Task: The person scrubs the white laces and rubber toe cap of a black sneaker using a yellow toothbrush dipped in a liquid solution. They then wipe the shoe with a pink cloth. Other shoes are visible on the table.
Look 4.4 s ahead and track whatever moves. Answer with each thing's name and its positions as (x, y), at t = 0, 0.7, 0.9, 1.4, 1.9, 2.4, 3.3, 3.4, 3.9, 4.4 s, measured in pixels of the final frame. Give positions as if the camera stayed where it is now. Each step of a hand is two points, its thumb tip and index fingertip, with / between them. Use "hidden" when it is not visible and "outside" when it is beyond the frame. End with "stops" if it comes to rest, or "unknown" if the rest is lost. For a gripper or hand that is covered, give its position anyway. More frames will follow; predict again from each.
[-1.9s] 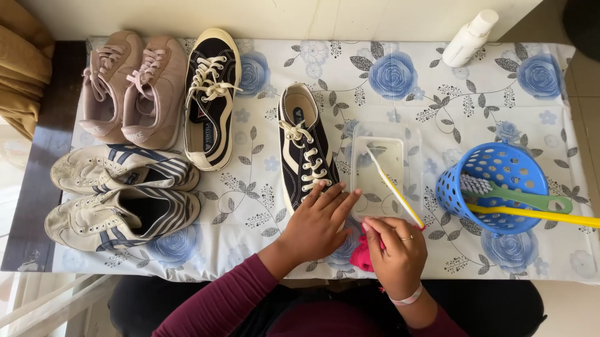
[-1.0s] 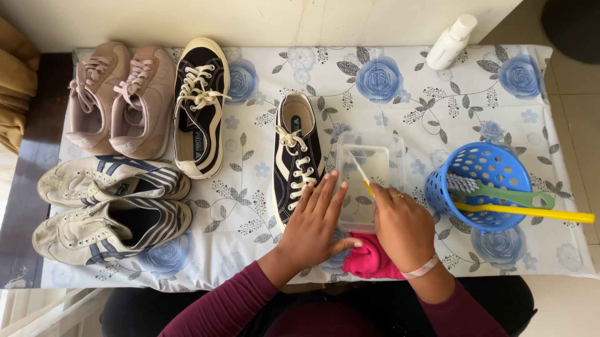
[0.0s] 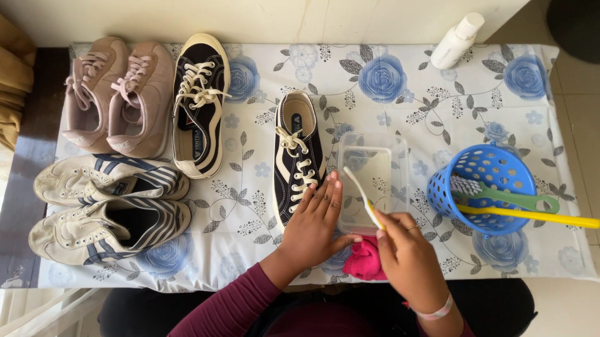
yellow and white toothbrush: (370, 207) (368, 209) (365, 214) (368, 209) (373, 210) (370, 209) (364, 211) (373, 205) (363, 212) (348, 220)
left hand: (362, 239)/(340, 184) (364, 240)/(342, 183) (366, 240)/(345, 184) (366, 240)/(340, 184) (366, 239)/(343, 184) (365, 239)/(340, 183) (364, 238)/(341, 183) (366, 239)/(341, 183) (364, 236)/(341, 183) (341, 227)/(302, 183)
right hand: (381, 234)/(376, 208) (379, 243)/(370, 213) (375, 250)/(362, 222) (379, 243)/(367, 220) (384, 246)/(376, 213) (373, 251)/(371, 212) (371, 256)/(365, 217) (377, 249)/(373, 211) (372, 252)/(358, 217) (358, 255)/(358, 218)

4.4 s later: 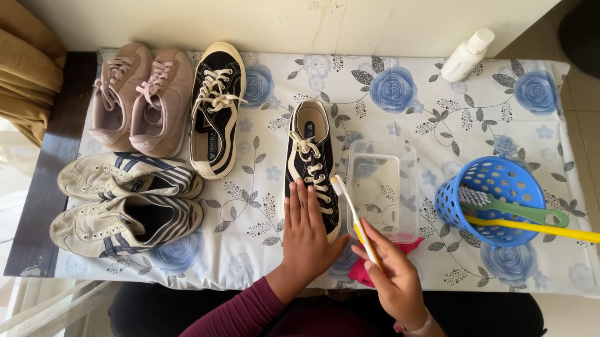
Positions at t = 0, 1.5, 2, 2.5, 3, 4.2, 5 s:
yellow and white toothbrush: (357, 225) (343, 231) (357, 244) (348, 247) (343, 248) (347, 252) (345, 253)
left hand: (349, 233)/(312, 187) (325, 248)/(308, 189) (322, 248)/(308, 187) (323, 242)/(305, 186) (324, 241)/(305, 185) unknown
right hand: (366, 260)/(367, 223) (355, 262)/(354, 227) (369, 267)/(358, 240) (358, 269)/(355, 249) (353, 267)/(352, 254) (353, 269)/(354, 258) (352, 271)/(350, 260)

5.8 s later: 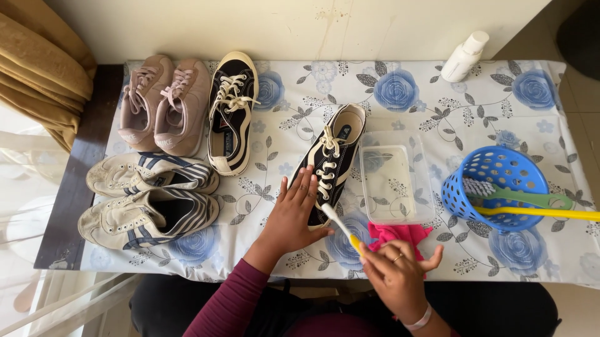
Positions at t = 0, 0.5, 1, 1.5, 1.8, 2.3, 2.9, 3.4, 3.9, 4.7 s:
yellow and white toothbrush: (355, 242) (359, 239) (378, 216) (372, 187) (370, 190) (370, 187) (372, 188) (371, 189) (374, 186) (372, 182)
right hand: (360, 260)/(360, 246) (366, 255)/(363, 246) (401, 228)/(392, 217) (401, 184)/(383, 184) (398, 188)/(381, 190) (397, 185)/(377, 182) (399, 187)/(383, 187) (398, 188)/(383, 190) (401, 187)/(386, 188) (399, 184)/(380, 180)

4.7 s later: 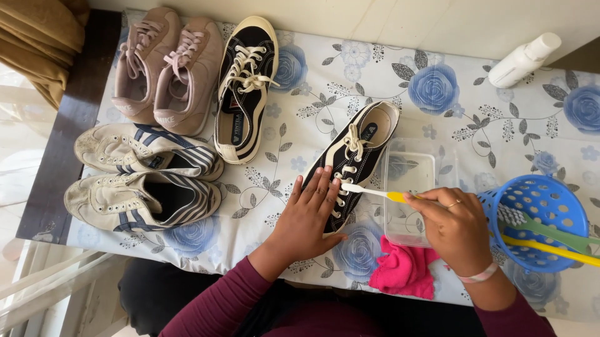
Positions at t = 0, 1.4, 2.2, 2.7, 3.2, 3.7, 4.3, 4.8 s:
yellow and white toothbrush: (396, 197) (435, 213) (440, 207) (408, 207) (397, 201) (404, 197) (402, 201) (404, 207)
right hand: (426, 203)/(406, 197) (456, 228)/(445, 209) (461, 235)/(449, 206) (430, 224)/(419, 207) (420, 214)/(408, 201) (428, 208)/(415, 196) (426, 214)/(412, 201) (432, 217)/(415, 207)

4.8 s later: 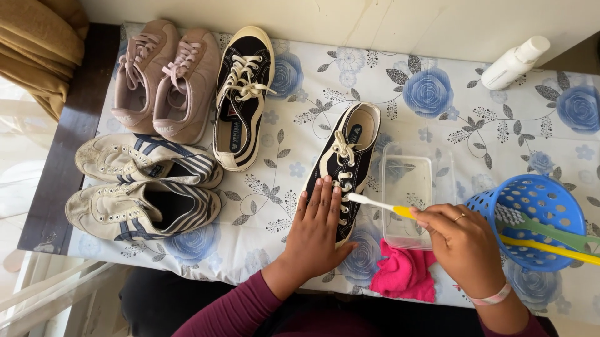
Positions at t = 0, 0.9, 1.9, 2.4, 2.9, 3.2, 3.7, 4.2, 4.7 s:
yellow and white toothbrush: (402, 211) (405, 198) (393, 192) (399, 192) (402, 181) (405, 180) (403, 185) (411, 177) (409, 179)
right hand: (430, 220)/(413, 210) (429, 208)/(415, 197) (418, 204)/(402, 193) (424, 202)/(409, 191) (426, 191)/(413, 183) (429, 191)/(417, 182) (426, 194)/(412, 184) (440, 185)/(421, 175) (434, 188)/(420, 176)

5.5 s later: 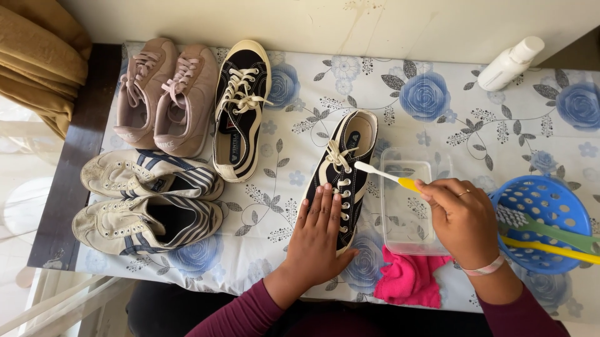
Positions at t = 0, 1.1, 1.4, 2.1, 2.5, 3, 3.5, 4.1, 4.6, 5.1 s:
yellow and white toothbrush: (407, 183) (407, 195) (405, 196) (403, 203) (405, 199) (403, 189) (407, 177) stops
right hand: (434, 192)/(418, 182) (435, 201)/(418, 195) (428, 202)/(416, 194) (427, 208)/(413, 201) (424, 204)/(414, 199) (425, 195)/(413, 189) (431, 183)/(418, 176) (433, 183)/(417, 172) (430, 183)/(417, 172) (431, 188)/(416, 176)

